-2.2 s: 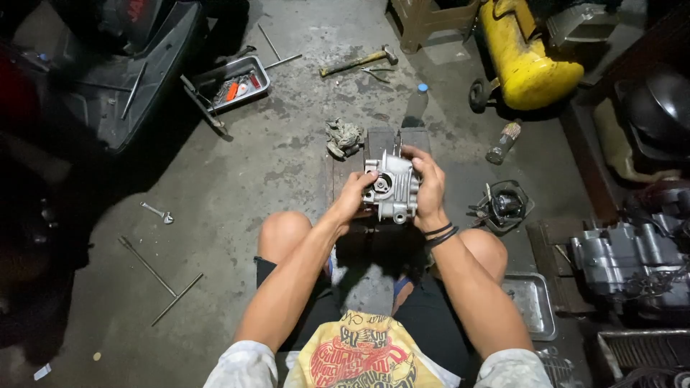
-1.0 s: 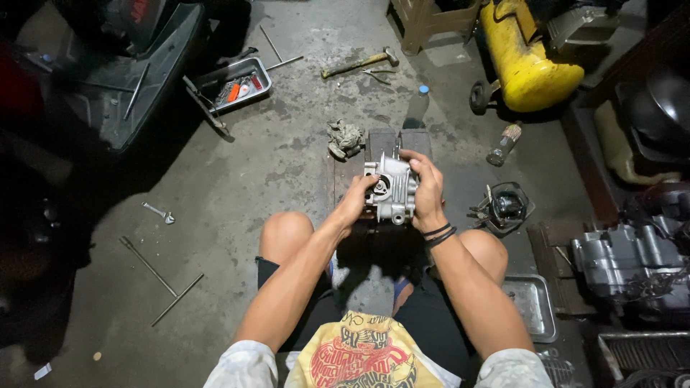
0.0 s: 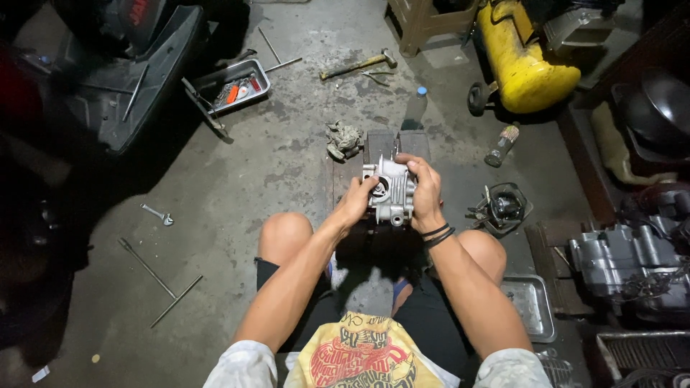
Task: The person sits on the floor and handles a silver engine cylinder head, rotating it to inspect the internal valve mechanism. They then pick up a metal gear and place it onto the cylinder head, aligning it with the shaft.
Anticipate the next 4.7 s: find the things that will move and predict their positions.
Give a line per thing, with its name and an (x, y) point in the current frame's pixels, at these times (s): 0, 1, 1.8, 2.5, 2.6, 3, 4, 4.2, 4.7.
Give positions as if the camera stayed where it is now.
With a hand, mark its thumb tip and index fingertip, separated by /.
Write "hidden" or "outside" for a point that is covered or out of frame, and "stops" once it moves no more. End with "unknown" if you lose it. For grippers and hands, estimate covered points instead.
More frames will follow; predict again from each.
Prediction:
left hand: (377, 178)/(369, 186) (374, 178)/(371, 181) (372, 181)/(368, 174) (376, 175)/(372, 169) stops

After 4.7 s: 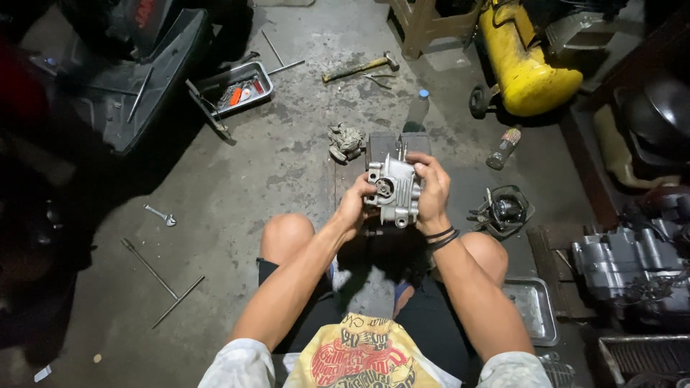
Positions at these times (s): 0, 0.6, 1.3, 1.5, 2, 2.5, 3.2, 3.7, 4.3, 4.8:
left hand: (377, 187)/(377, 170) (391, 197)/(376, 173) (397, 199)/(378, 172) (395, 203)/(376, 175) (389, 197)/(375, 174) (393, 195)/(378, 171) (396, 196)/(377, 170) (393, 202)/(374, 169) stops
right hand: (416, 166)/(406, 159) (424, 162)/(412, 157) (425, 163)/(414, 156) (424, 163)/(413, 157) (428, 162)/(418, 156) (435, 161)/(424, 154) (437, 160)/(423, 152) (422, 163)/(408, 157) stops

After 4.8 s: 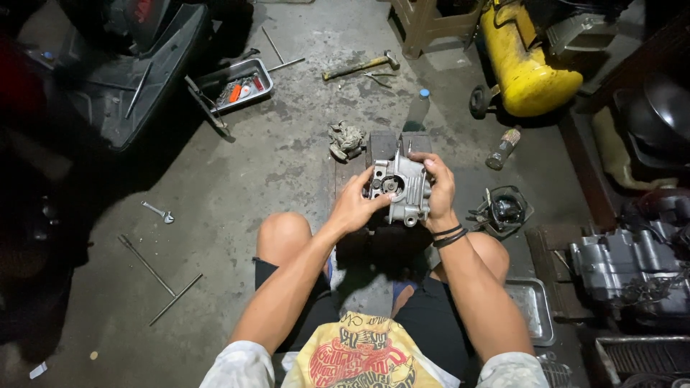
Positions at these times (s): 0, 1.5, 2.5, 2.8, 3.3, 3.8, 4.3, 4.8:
silver engine cylinder head: (399, 189) (414, 182) (414, 181) (413, 180) (412, 182) (406, 187) stops
left hand: (392, 202)/(375, 168) (396, 199)/(375, 176) (397, 194)/(382, 171) (397, 194)/(382, 168) (393, 190)/(376, 165) (391, 191)/(373, 161) (399, 195)/(374, 161) (384, 185)/(370, 160)
right hand: (428, 160)/(412, 154) (458, 164)/(442, 147) (456, 164)/(441, 146) (456, 165)/(441, 147) (452, 164)/(438, 148) (435, 164)/(428, 150) stops

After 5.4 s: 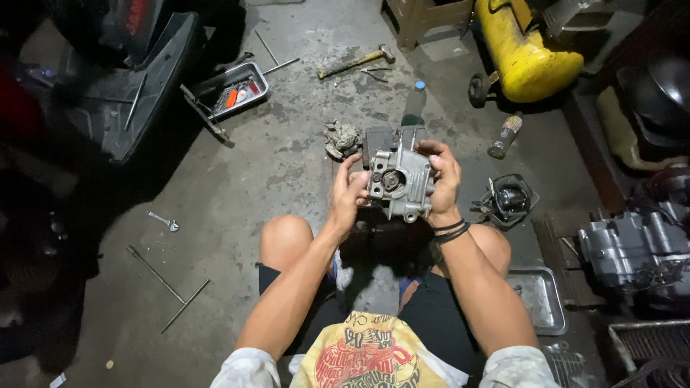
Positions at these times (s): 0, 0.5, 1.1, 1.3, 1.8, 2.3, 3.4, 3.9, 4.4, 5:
left hand: (363, 174)/(357, 158) (389, 196)/(360, 159) (375, 182)/(359, 156) (389, 196)/(362, 156) (392, 196)/(364, 161) (392, 197)/(365, 160) (390, 192)/(361, 155) (389, 193)/(363, 153) (390, 197)/(360, 152) (378, 188)/(361, 155)
right hand: (434, 158)/(422, 144) (422, 160)/(413, 146) (426, 158)/(418, 144) (424, 158)/(416, 145) (420, 160)/(411, 147) (415, 162)/(408, 149) (423, 159)/(418, 143) stops

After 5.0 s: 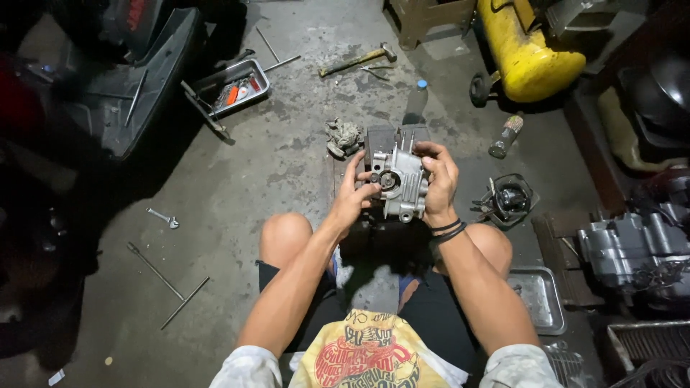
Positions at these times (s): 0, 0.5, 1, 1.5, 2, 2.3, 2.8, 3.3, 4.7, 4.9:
left hand: (379, 186)/(362, 153) (380, 188)/(365, 154) (385, 189)/(366, 155) (373, 178)/(367, 161) stops

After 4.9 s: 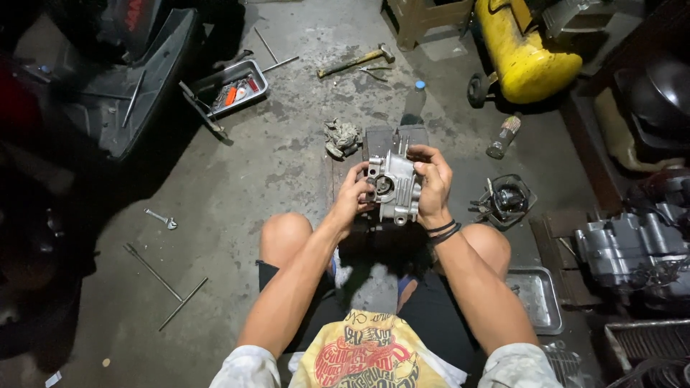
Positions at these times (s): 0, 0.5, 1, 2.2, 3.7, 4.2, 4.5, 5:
silver engine cylinder head: (394, 188) (396, 186) (393, 188) (391, 189) (364, 147) (349, 153) (361, 151) (370, 152)
left hand: (371, 188)/(369, 165) (369, 190)/(369, 163) (378, 196)/(369, 161) (366, 186)/(360, 163) (336, 142)/(361, 151) (328, 147)/(356, 151) (336, 148)/(363, 150) (328, 146)/(358, 144)
right hand: (416, 164)/(411, 148) (419, 164)/(414, 147) (415, 167)/(409, 151) (413, 169)/(408, 150) (392, 122)/(388, 92) (403, 118)/(395, 102) (389, 129)/(392, 109) (381, 142)/(401, 112)

